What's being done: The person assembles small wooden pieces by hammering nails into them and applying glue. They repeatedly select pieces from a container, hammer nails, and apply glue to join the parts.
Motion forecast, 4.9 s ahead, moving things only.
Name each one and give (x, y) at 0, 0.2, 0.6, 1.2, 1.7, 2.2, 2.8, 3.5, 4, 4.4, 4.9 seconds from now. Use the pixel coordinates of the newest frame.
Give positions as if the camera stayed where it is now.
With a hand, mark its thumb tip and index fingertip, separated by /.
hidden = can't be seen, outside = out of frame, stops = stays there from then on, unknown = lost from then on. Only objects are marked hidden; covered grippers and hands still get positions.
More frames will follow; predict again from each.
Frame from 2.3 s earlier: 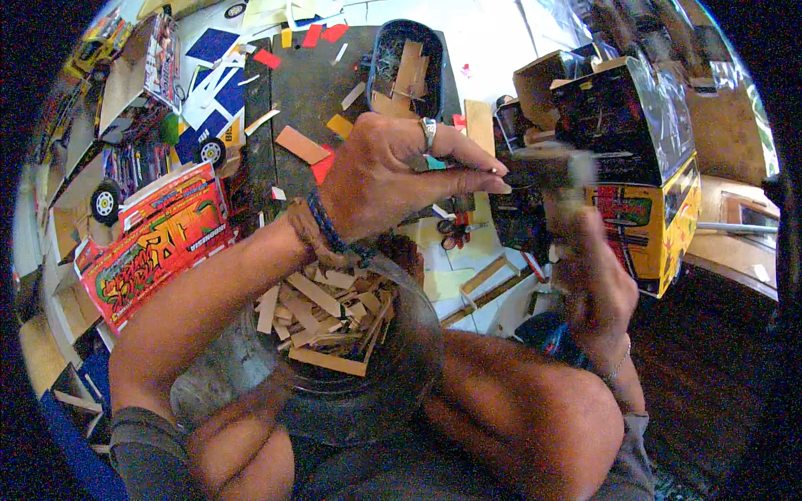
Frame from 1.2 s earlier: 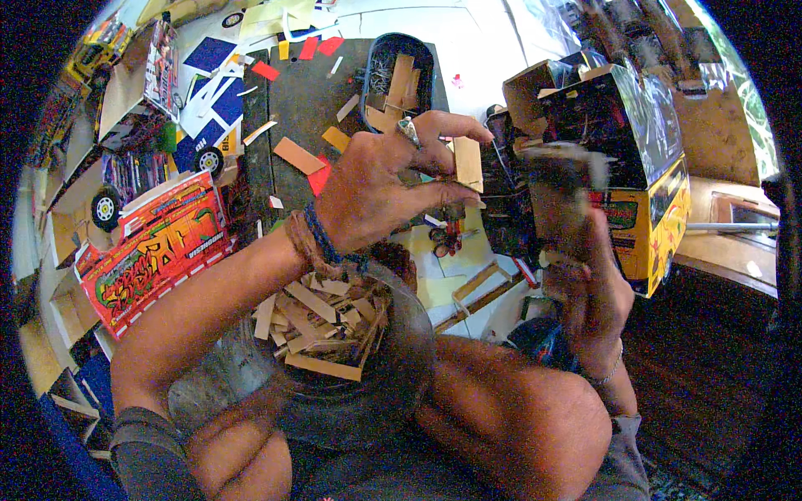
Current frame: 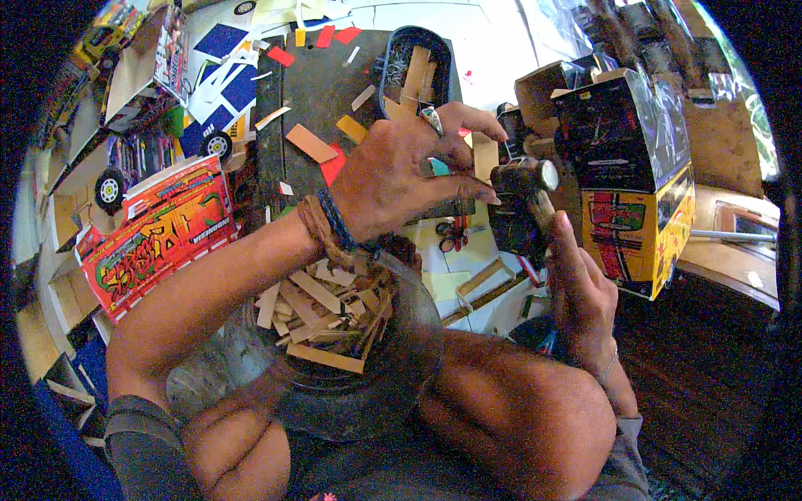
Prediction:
hammer with wooden handle: (543, 210) (661, 246) (577, 208) (612, 216) (594, 211) (571, 217) (660, 243) (566, 191) (513, 181) (511, 176) (474, 189)
L-shaped wooden assembly: (484, 160) (484, 164) (484, 164) (484, 163) (484, 162) (483, 162) (483, 166) (472, 172) (468, 165) (447, 171) (399, 197)
left hand: (486, 193)/(461, 171) (486, 194)/(463, 171) (485, 197)/(456, 177) (489, 198)/(458, 175) (486, 198)/(456, 178) (484, 200)/(457, 178) (485, 203)/(462, 181) (484, 185)/(465, 165) (473, 145)/(460, 100) (293, 119)/(296, 108) (306, 176)/(333, 158)
right hand: (571, 262)/(572, 220) (585, 262)/(617, 217) (560, 263)/(567, 219) (571, 256)/(587, 213) (568, 264)/(582, 220) (567, 263)/(577, 217) (579, 263)/(598, 220) (535, 223)/(543, 198) (459, 216)/(473, 201) (476, 204)/(476, 193) (447, 227)/(444, 208)

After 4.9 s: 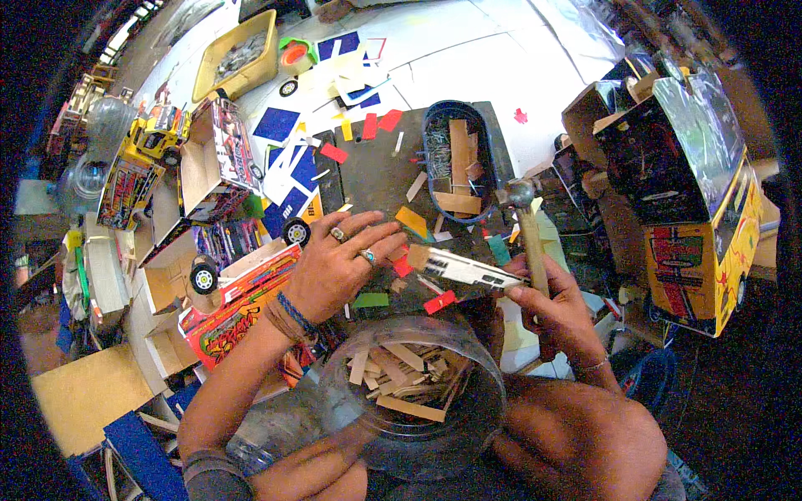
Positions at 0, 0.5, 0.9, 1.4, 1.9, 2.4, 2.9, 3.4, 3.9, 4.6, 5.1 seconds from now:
hammer with wooden handle: (533, 250) (506, 254) (496, 235) (504, 216) (567, 174) (531, 195) (541, 184) (535, 183) (531, 177) (534, 186) (536, 191)
L-shaped wooden assembly: (464, 269) (458, 299) (459, 297) (464, 270) (491, 226) (496, 238) (511, 199) (507, 190) (497, 194) stops
short flat wooden strip: (396, 252) (410, 256) (422, 259) (423, 242) (446, 256) (444, 268) (405, 258) (397, 260) stops
left hand: (378, 260)/(398, 242) (370, 261)/(391, 239) (408, 268)/(428, 250) (426, 255)/(437, 244) (430, 259)/(438, 246) (423, 279)/(440, 268) (399, 270)/(411, 259) (430, 189)/(438, 173) (435, 141)/(439, 140) (453, 143)/(443, 130) (457, 150)/(455, 145)
right hand: (509, 293)/(508, 271) (497, 298)/(490, 282) (491, 284)/(480, 256) (502, 272)/(493, 239) (533, 214)/(535, 167) (494, 258)/(493, 216) (520, 204)/(521, 190) (515, 204)/(519, 194) (509, 193)/(522, 190) (513, 200)/(521, 203) (516, 203)/(519, 205)

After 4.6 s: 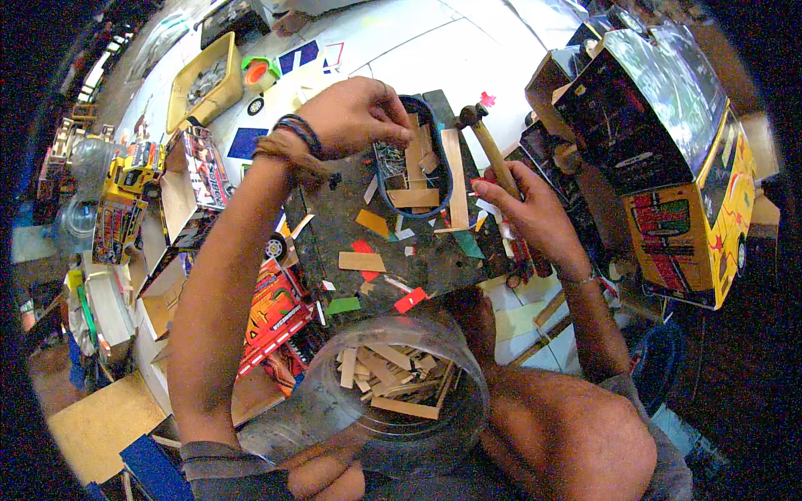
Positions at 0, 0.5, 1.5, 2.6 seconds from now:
hammer with wooden handle: (499, 169) (502, 174) (518, 228) (527, 220)
left hand: (405, 138)/(396, 127) (405, 146)/(405, 141) (363, 263)/(371, 252) (364, 271)/(376, 257)
right hand: (477, 186)/(489, 189) (481, 189)/(487, 191) (499, 255)/(504, 238) (508, 246)/(510, 224)

